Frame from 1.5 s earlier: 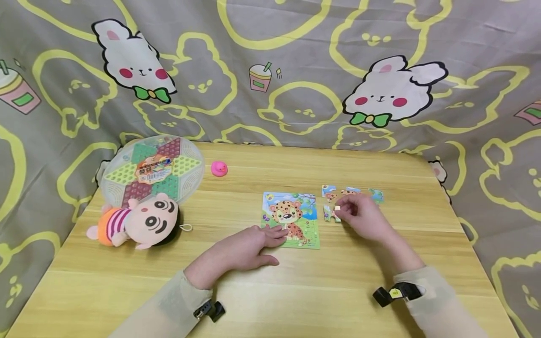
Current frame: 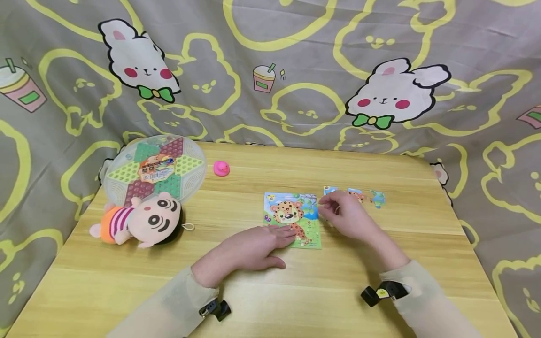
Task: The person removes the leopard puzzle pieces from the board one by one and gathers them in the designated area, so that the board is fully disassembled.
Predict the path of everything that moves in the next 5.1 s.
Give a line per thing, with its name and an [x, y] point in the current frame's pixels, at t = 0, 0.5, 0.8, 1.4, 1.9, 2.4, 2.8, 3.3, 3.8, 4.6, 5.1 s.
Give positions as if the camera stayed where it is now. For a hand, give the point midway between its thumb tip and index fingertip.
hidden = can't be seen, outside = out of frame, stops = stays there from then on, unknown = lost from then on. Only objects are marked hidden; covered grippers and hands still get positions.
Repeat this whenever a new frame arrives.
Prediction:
puzzle piece with leopard nose: [290, 216] [289, 216] [289, 216] [289, 216] [289, 215] [289, 216] [289, 216] [290, 216] [290, 215] [337, 214] [360, 214]
right hand: [320, 210] [297, 218] [296, 219] [294, 216] [294, 216] [294, 217] [295, 217] [296, 215] [296, 214] [346, 208] [369, 210]

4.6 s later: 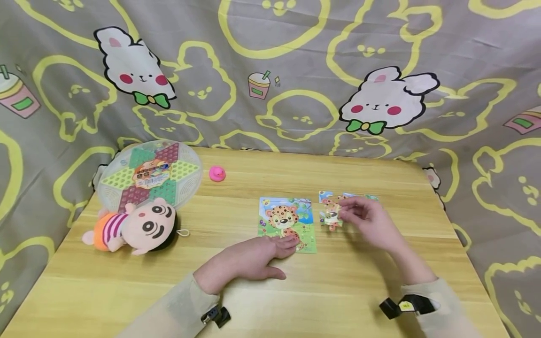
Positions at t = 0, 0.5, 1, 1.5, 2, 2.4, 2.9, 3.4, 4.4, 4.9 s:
puzzle piece with leopard nose: [331, 218] [354, 218] stops
puzzle piece with blue pond: [305, 220] [305, 220] [305, 220] [305, 220] [307, 220] [307, 220] [307, 220] [306, 221] [346, 214] [370, 215]
left hand: [293, 265] [291, 264] [291, 264] [293, 264] [306, 266] unknown
right hand: [340, 212] [363, 214] [359, 214] [348, 213] [307, 221] [306, 223] [306, 223] [306, 227] [349, 215] [375, 216]

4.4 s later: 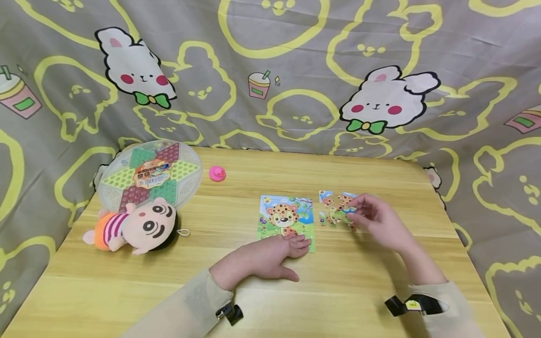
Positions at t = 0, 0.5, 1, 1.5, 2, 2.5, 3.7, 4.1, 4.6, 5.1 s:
puzzle piece with blue pond: [347, 214] [370, 215] [376, 222] stops
right hand: [350, 214] [375, 215] [385, 220] [381, 221] [374, 216] [339, 219] [292, 223] [276, 228] [271, 232] [270, 232]

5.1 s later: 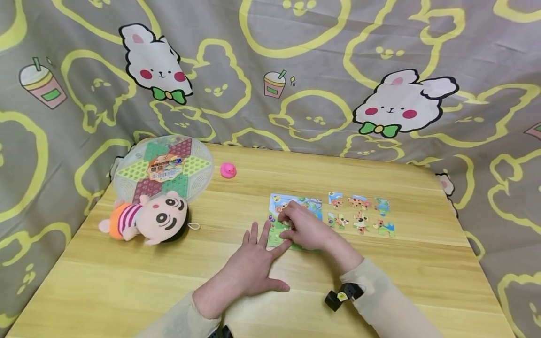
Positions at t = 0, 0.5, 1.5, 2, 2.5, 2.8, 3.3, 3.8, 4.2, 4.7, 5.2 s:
green grass corner puzzle piece: [278, 235] [278, 234] [300, 229] [329, 231] [340, 242] stops
right hand: [279, 230] [280, 228] [304, 224] [334, 226] [342, 238] [340, 239] [340, 240] [340, 240] [339, 239] [324, 231] [300, 231]

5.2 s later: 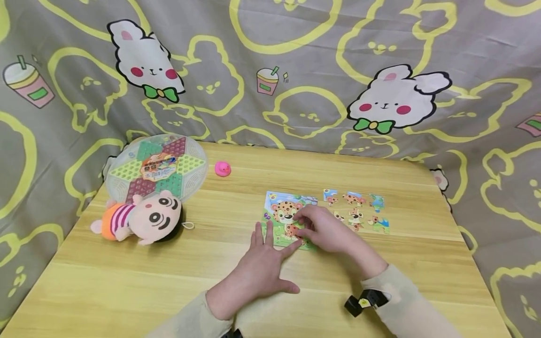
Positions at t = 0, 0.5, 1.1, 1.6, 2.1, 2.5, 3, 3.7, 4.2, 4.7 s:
puzzle piece with leopard body: [292, 234] [290, 234] [290, 234] [288, 232] [298, 225] [319, 224] [347, 233] [359, 241] stops
right hand: [295, 229] [288, 232] [287, 234] [287, 233] [301, 224] [316, 224] [346, 232] [359, 239] stops

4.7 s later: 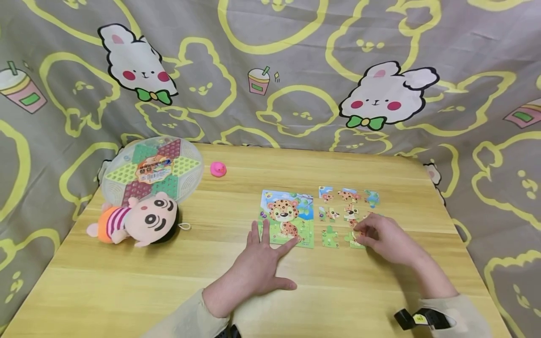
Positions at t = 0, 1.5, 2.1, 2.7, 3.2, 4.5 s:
green corner puzzle piece with leopard tail: [305, 238] [305, 234] [311, 227] [355, 229] [379, 235] [383, 242]
right hand: [357, 237] [302, 232] [313, 221] [355, 222] [380, 228] [388, 238]

